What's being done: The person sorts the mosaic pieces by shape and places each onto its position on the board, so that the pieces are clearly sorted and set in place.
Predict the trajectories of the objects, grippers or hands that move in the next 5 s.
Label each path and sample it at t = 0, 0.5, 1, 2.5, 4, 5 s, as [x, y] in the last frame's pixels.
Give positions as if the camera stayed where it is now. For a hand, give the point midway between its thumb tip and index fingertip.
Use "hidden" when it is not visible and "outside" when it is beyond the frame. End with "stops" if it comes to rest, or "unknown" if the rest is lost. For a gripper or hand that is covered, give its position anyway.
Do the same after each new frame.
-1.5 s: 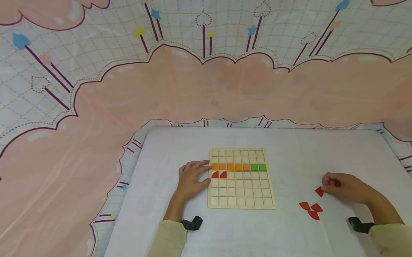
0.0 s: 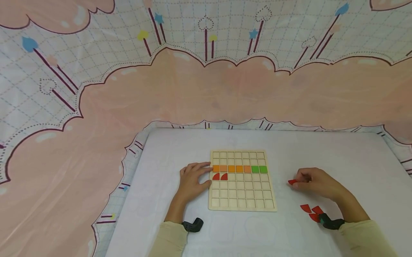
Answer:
red quarter-circle mosaic piece: [292, 182] [266, 177] [255, 173] [232, 177] stops
right hand: [289, 185] [261, 178] [249, 173] [229, 176] [236, 177] [268, 184]

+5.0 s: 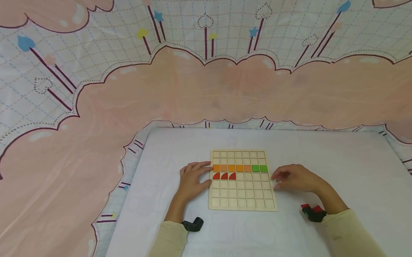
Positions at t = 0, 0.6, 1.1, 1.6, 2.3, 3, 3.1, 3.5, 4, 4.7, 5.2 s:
red quarter-circle mosaic piece: [305, 206] [305, 206] [305, 206] [300, 198] [296, 189] [296, 184] [296, 181] [291, 177] [273, 177] [249, 173] [241, 173]
red quarter-circle mosaic piece: [316, 217] [316, 217] [316, 217] [305, 206] stops
red quarter-circle mosaic piece: [317, 208] [317, 208] [320, 212] [309, 192] [307, 192] stops
right hand: [269, 183] [291, 197] [303, 205] [298, 198] [292, 191] [292, 187] [292, 185] [281, 179] [267, 176] [247, 171] [238, 171]

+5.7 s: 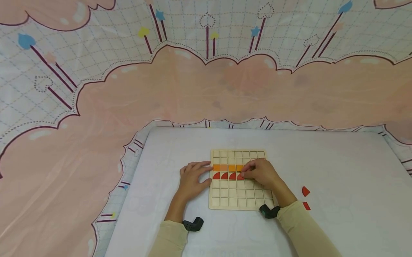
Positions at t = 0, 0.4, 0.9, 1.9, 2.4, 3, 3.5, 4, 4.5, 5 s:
red quarter-circle mosaic piece: [306, 206] [306, 206] [306, 206] [306, 206] [306, 206] [306, 206] [300, 202] [292, 189] stops
right hand: [237, 174] [238, 174] [238, 176] [250, 177] [267, 179] [289, 190] [293, 196] [286, 186] stops

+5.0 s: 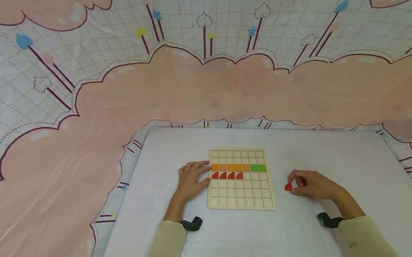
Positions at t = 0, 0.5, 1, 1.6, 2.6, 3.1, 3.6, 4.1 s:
red quarter-circle mosaic piece: [288, 187] [280, 182] [262, 177] [249, 174] stops
right hand: [285, 187] [276, 183] [260, 178] [247, 176] stops

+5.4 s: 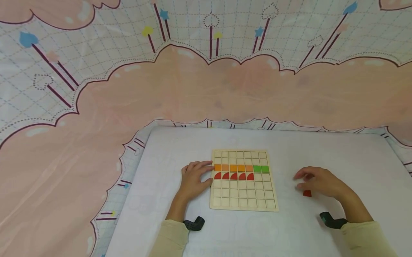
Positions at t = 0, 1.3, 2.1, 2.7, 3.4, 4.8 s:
red quarter-circle mosaic piece: [307, 193] [301, 187] [301, 187] [292, 178] [270, 177] [258, 176]
right hand: [290, 183] [298, 190] [297, 188] [282, 180] [264, 175] [255, 174]

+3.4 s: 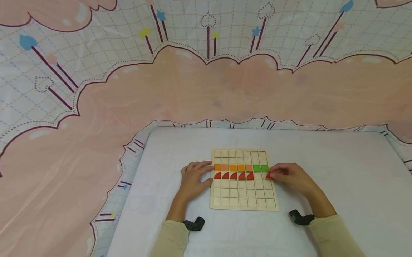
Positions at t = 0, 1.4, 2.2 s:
red quarter-circle mosaic piece: [270, 176] [258, 176] [257, 176]
right hand: [264, 174] [255, 174] [255, 174]

